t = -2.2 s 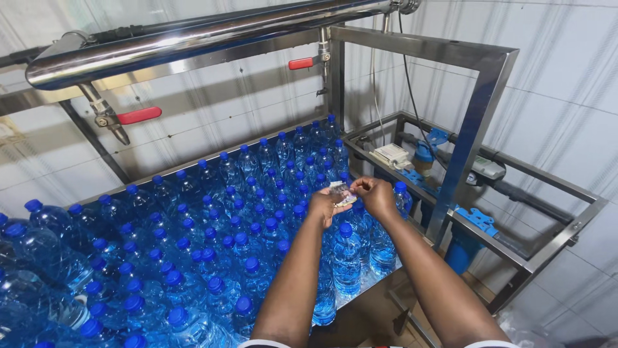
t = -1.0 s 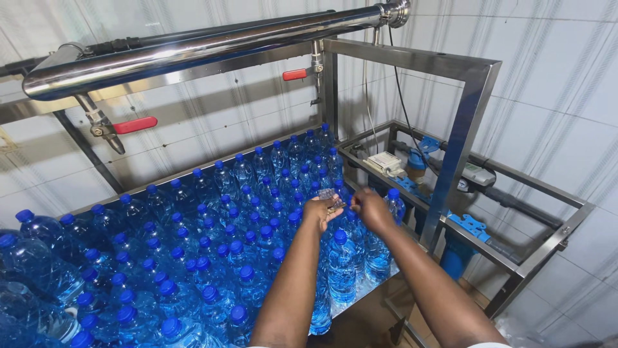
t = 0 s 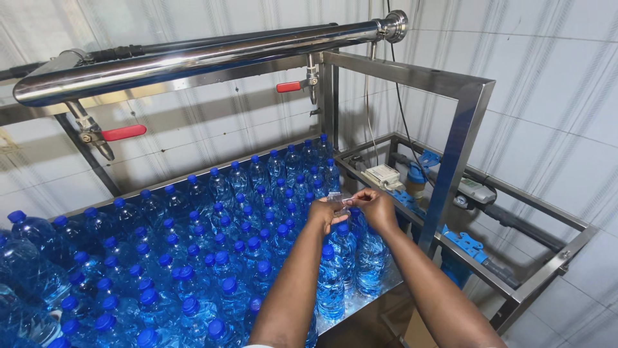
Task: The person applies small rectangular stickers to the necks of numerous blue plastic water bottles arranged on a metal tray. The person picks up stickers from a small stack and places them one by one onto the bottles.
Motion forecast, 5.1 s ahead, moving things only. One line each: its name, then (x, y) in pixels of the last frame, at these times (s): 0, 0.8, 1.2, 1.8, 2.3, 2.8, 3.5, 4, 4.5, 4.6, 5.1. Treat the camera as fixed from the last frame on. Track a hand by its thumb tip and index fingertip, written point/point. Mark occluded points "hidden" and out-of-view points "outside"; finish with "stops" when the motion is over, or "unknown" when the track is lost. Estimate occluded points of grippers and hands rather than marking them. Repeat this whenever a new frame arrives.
stack of small clear plastic stickers: (339, 202) (330, 198) (346, 203) (358, 209) (354, 210) (351, 201) (357, 202) (337, 199) (311, 202) (311, 208) (296, 216)
left hand: (344, 203)/(342, 197) (340, 197)/(332, 194) (352, 204)/(347, 197) (362, 211)/(360, 203) (360, 212)/(358, 204) (357, 203)/(354, 196) (363, 201)/(360, 195) (344, 198)/(339, 193) (317, 201)/(313, 197) (318, 206)/(313, 201) (306, 218)/(303, 211)
right hand: (349, 204)/(351, 200) (351, 205)/(351, 202) (352, 210)/(357, 195) (370, 208)/(370, 205) (380, 223)/(378, 219) (375, 235)/(365, 219) (368, 202)/(369, 198) (390, 207)/(387, 204) (379, 210)/(373, 197) (366, 212)/(366, 192) (311, 215)/(308, 209)

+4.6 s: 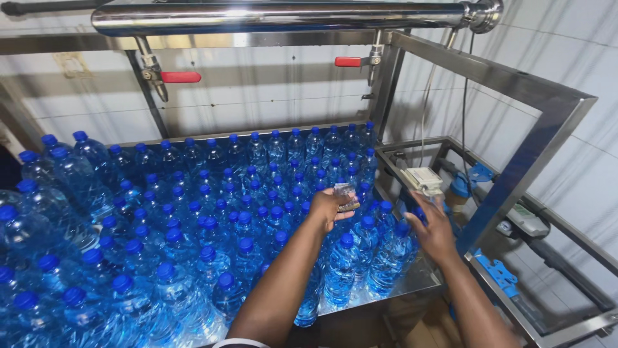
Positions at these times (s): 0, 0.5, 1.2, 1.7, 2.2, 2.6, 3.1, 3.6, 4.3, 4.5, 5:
stack of small clear plastic stickers: (345, 196) (328, 200) (322, 203) (319, 197) (323, 197) (329, 188) (324, 194) (309, 185) (318, 183) (318, 177) (311, 178)
left hand: (352, 196)/(348, 189) (337, 205)/(336, 196) (328, 205)/(326, 198) (326, 200)/(325, 192) (330, 199)/(328, 190) (335, 192)/(332, 184) (330, 195)/(329, 186) (318, 188)/(315, 181) (323, 183)/(320, 179) (324, 178)/(321, 172) (319, 175)/(315, 170)
right hand: (402, 215)/(407, 194) (344, 203)/(342, 196) (359, 233)/(354, 234) (355, 240)/(352, 236) (345, 225)/(349, 202) (343, 191)/(342, 188) (350, 194)/(342, 191) (351, 211)/(346, 209) (337, 198)/(336, 178) (330, 178)/(330, 170) (328, 172)/(325, 170)

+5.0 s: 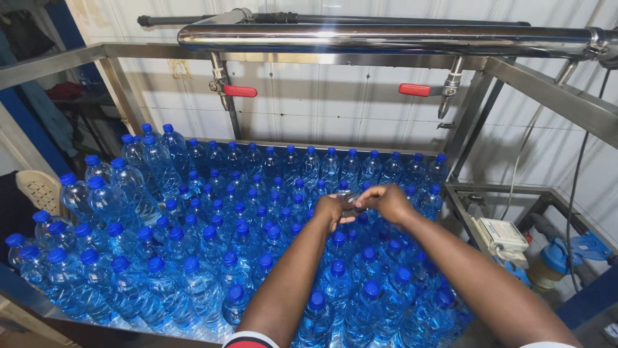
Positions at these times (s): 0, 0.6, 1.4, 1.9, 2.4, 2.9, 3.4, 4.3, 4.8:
stack of small clear plastic stickers: (347, 204) (334, 198) (335, 195) (341, 189) (344, 187) (340, 185) (345, 186) (342, 191) (338, 189)
left hand: (355, 203)/(353, 197) (338, 195)/(340, 193) (340, 190)/(338, 187) (346, 184)/(349, 182) (345, 181)/(345, 179) (343, 183)/(343, 179) (349, 186)/(347, 181) (345, 189)/(347, 188) (343, 189)/(346, 186)
right hand: (360, 204)/(356, 201) (353, 228)/(354, 229) (358, 230)/(355, 221) (357, 220)/(350, 205) (355, 237)/(348, 229) (356, 238)/(345, 227) (355, 185)/(354, 179) (373, 214)/(369, 211) (361, 216)/(356, 203)

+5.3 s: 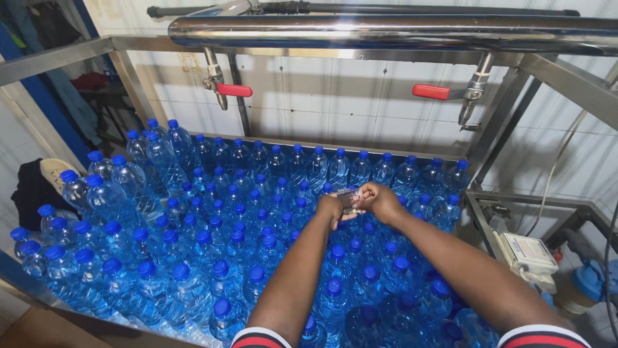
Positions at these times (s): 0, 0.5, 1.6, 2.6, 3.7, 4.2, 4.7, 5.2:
stack of small clear plastic stickers: (348, 201) (346, 201) (340, 192) (343, 190) (333, 197) stops
left hand: (355, 203)/(356, 195) (354, 199)/(352, 194) (347, 191)/(345, 186) (351, 187)/(348, 182) (335, 195)/(338, 188) (339, 193)/(336, 189) stops
right hand: (355, 205)/(357, 195) (359, 198)/(361, 196) (387, 209)/(377, 206) (351, 187)/(352, 180) (376, 188)/(378, 187) (358, 186)/(361, 176) (344, 192)/(342, 187) (341, 193)/(341, 183)

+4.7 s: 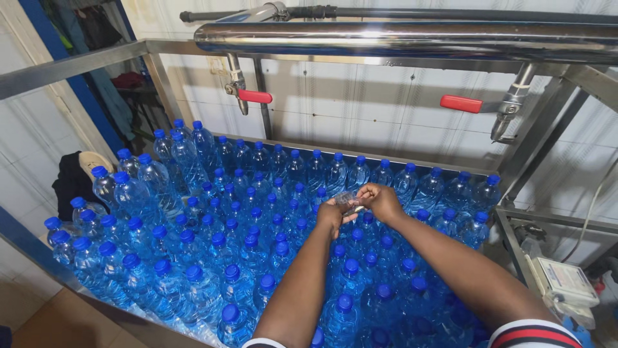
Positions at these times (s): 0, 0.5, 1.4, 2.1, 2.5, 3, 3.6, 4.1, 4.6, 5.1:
stack of small clear plastic stickers: (348, 202) (346, 202) (347, 201) (351, 194) (344, 193) (331, 188) (328, 188) (322, 194) (325, 193) (318, 190)
left hand: (353, 201)/(352, 196) (352, 200)/(351, 195) (353, 197)/(348, 192) (358, 189)/(356, 185) (349, 185)/(345, 182) (338, 183)/(334, 179) (332, 184)/(332, 180) (328, 190)/(327, 186) (331, 187)/(330, 186) (325, 188)/(324, 184)
right hand: (358, 201)/(356, 196) (355, 202)/(355, 192) (399, 174)/(395, 168) (413, 156)/(415, 155) (365, 167)/(371, 162) (342, 184)/(337, 174) (361, 177)/(350, 172) (387, 161)/(388, 160) (386, 157)/(383, 156) (324, 194)/(322, 176)

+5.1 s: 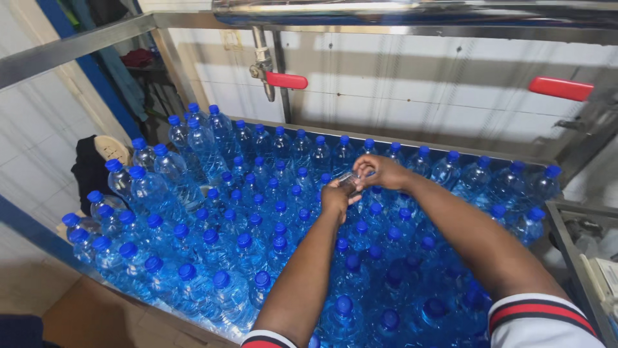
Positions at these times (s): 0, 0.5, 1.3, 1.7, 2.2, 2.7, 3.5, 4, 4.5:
stack of small clear plastic stickers: (349, 183) (349, 182) (346, 185) (349, 186) (341, 180) (332, 176) (331, 181) (343, 178) (342, 176)
left hand: (357, 181)/(356, 176) (352, 179)/(351, 175) (352, 179)/(349, 176) (354, 179)/(353, 176) (347, 171)/(342, 170) (337, 170)/(334, 169) (333, 175)/(331, 172) (349, 171)/(346, 169) (346, 167)/(345, 165)
right hand: (357, 189)/(354, 169) (358, 178)/(354, 172) (399, 136)/(398, 137) (393, 139)/(397, 138) (364, 150)/(369, 137) (337, 175)/(332, 168) (355, 141)/(351, 140) (372, 138)/(370, 137) (376, 136)/(373, 137)

